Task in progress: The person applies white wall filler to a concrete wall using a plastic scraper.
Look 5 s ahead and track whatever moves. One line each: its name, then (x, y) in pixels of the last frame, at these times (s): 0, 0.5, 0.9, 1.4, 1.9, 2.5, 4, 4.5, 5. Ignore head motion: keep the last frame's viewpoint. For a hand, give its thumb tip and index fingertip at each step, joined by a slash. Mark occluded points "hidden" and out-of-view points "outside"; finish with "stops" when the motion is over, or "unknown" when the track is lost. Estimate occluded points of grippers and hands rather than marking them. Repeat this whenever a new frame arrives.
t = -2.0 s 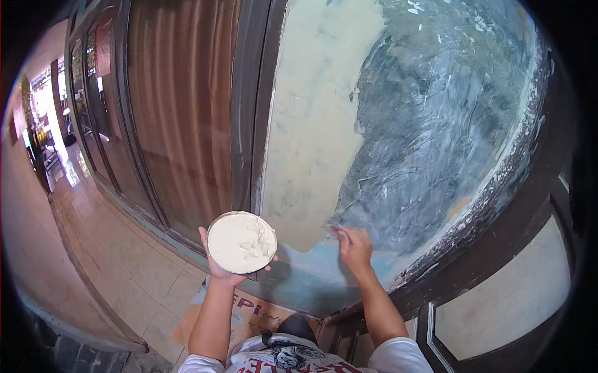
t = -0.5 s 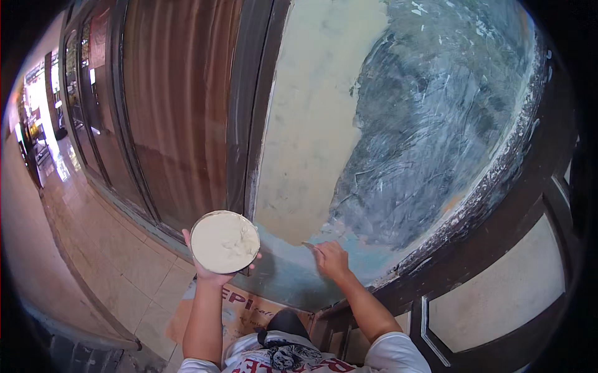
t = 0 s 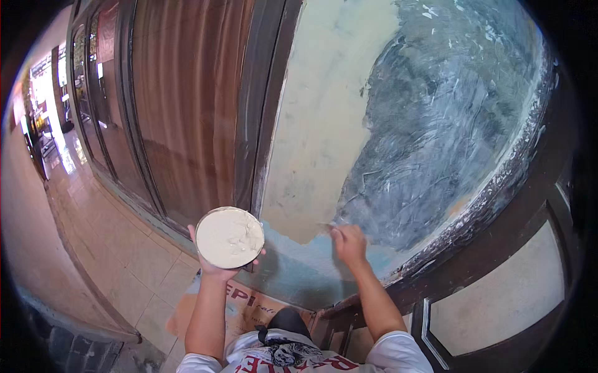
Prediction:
round tub of white wall filler: (230, 238) (230, 244) (233, 243) (233, 246) (261, 240) (291, 234) (252, 251) (246, 250) (244, 254)
red plastic scraper: (330, 228) (348, 219) (352, 214) (351, 219) (370, 214) (365, 222) (342, 224) (345, 221) (348, 214)
left hand: (188, 224)/(242, 213) (189, 232)/(241, 220) (194, 231)/(243, 219) (193, 231)/(244, 221) (216, 217)/(280, 213) (240, 198)/(312, 203) (203, 228)/(266, 222) (200, 228)/(261, 223) (197, 233)/(257, 228)
right hand: (337, 234)/(337, 233) (349, 228)/(349, 226) (352, 226)/(353, 224) (361, 228)/(363, 225) (387, 225)/(387, 218) (374, 254)/(372, 244) (350, 227)/(351, 224) (350, 223)/(350, 222) (357, 215)/(358, 212)

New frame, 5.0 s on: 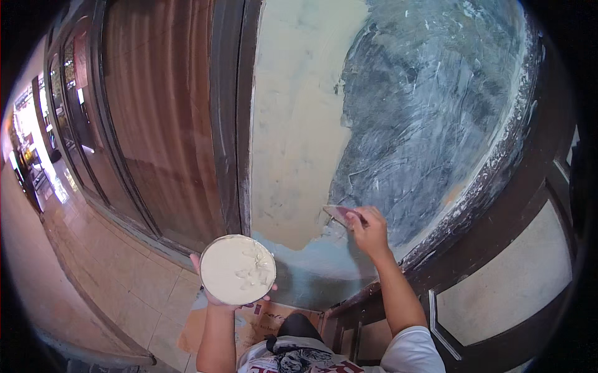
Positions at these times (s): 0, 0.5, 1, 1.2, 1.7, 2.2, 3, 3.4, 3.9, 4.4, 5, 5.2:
round tub of white wall filler: (238, 269) (244, 270) (240, 272) (240, 270) (272, 269) (268, 263) (281, 258) (285, 260) (283, 265) (241, 270) (231, 268) (229, 268)
red plastic scraper: (340, 215) (331, 225) (338, 212) (335, 216) (328, 252) (332, 226) (328, 231) (328, 237) (324, 231) (330, 226) (332, 222) (338, 213)
left hand: (189, 253)/(248, 242) (193, 253)/(254, 241) (193, 254)/(252, 244) (192, 252)/(252, 242) (224, 245)/(275, 237) (219, 238)/(277, 230) (230, 230)/(294, 226) (236, 233)/(294, 228) (234, 240)/(289, 233) (190, 252)/(248, 237) (183, 253)/(239, 238) (181, 254)/(234, 237)
right hand: (350, 215)/(350, 212) (342, 221)/(344, 217) (346, 213)/(347, 210) (343, 218)/(344, 214) (323, 231)/(317, 234) (350, 242)/(340, 234) (342, 262)/(330, 253) (344, 258)/(332, 251) (343, 250)/(330, 240) (341, 226)/(342, 221) (341, 219)/(343, 214) (344, 216)/(347, 212)

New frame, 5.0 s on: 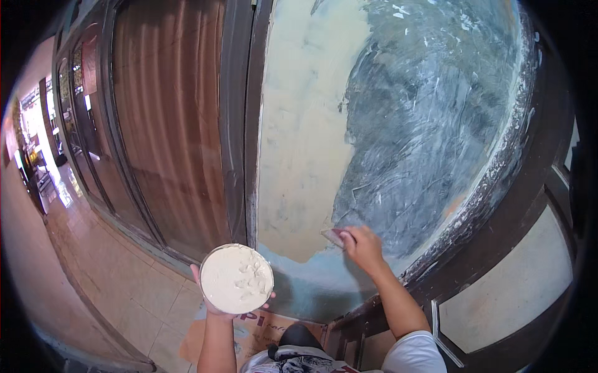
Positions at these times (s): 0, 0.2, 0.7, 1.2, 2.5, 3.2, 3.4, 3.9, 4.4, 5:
round tub of white wall filler: (236, 279) (234, 279) (230, 280) (227, 282) (225, 291) (227, 308) (234, 316) (228, 321) (251, 317) (311, 313)
red plastic scraper: (335, 236) (341, 227) (330, 239) (347, 227) (347, 222) (353, 214) (340, 241) (346, 224) (359, 219) (366, 278)
left hand: (190, 263)/(244, 250) (187, 265)/(239, 250) (182, 265)/(234, 248) (182, 267)/(235, 252) (178, 278)/(231, 263) (176, 301)/(229, 279) (183, 307)/(238, 288) (177, 314)/(226, 292) (203, 302)/(262, 287) (268, 291)/(326, 285)
right hand: (344, 233)/(345, 228) (347, 230)/(349, 226) (342, 234)/(343, 230) (351, 232)/(353, 227) (353, 227)/(354, 222) (358, 216)/(359, 212) (350, 231)/(353, 226) (351, 224)/(352, 220) (365, 209)/(365, 207) (367, 263)/(363, 262)

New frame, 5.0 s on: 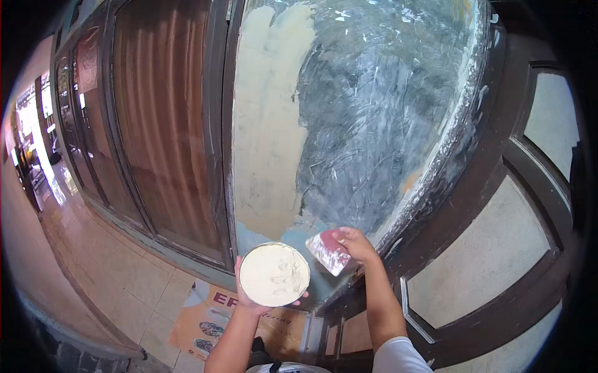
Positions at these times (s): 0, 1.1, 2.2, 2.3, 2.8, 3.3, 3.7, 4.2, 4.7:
round tub of white wall filler: (274, 274) (250, 242) (216, 255) (210, 257) stops
red plastic scraper: (330, 251) (299, 205) (316, 222) (308, 226) (303, 221) (304, 214) (298, 218) (311, 212) (303, 224)
left hand: (236, 253)/(286, 249) (207, 209)/(271, 211) (180, 240)/(228, 234) (174, 245)/(221, 234) (171, 252)/(214, 233) stops
right hand: (330, 237)/(327, 236) (312, 235)/(298, 221) (328, 223)/(326, 219) (319, 226)/(317, 222) (310, 220)/(310, 217) (314, 216)/(313, 212) (310, 217)/(310, 215) (320, 218)/(319, 214) (315, 221)/(316, 219)

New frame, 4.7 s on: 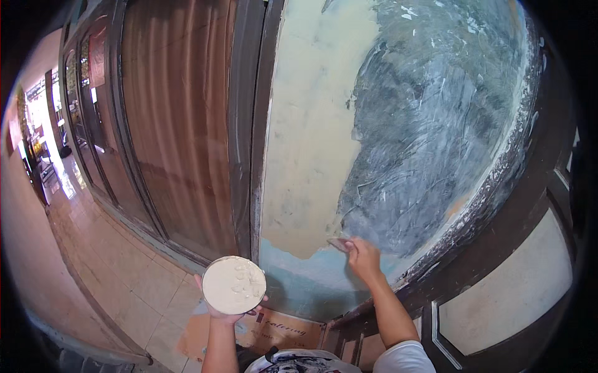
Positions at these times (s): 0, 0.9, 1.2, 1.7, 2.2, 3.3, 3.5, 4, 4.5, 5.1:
red plastic scraper: (338, 244) (352, 228) (337, 245) (351, 227) (357, 213) (347, 212) (332, 236) (359, 226) stops
right hand: (351, 242)/(352, 239) (358, 232)/(358, 230) (349, 239)/(351, 239) (354, 230)/(355, 227) (362, 217)/(362, 213) (351, 218)/(351, 217) (340, 236)/(342, 234) (363, 228)/(363, 225) (371, 230)/(371, 228) (366, 230)/(366, 228)

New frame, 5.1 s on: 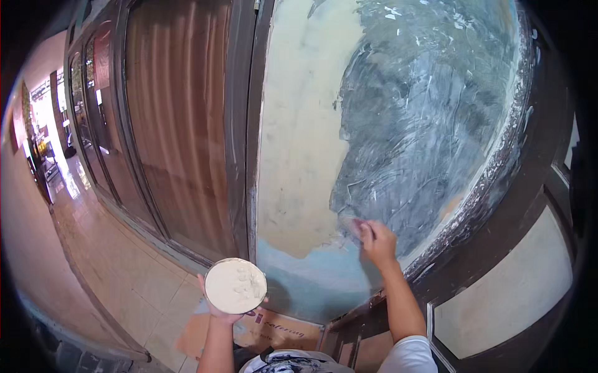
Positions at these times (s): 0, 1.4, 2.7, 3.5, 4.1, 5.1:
round tub of white wall filler: (235, 286) (277, 295) (281, 296) (278, 299) (274, 305) (209, 308)
red plastic scraper: (356, 228) (334, 290) (320, 319) (318, 314) (320, 305) (318, 271)
left hand: (197, 273)/(244, 261) (242, 270)/(279, 267) (249, 267)/(294, 275) (250, 271)/(296, 280) (245, 276)/(289, 283) (175, 291)/(216, 286)
right hand: (361, 230)/(361, 228) (333, 277)/(326, 276) (336, 336)/(321, 324) (325, 329)/(314, 319) (325, 321)/(317, 309) (326, 276)/(322, 269)

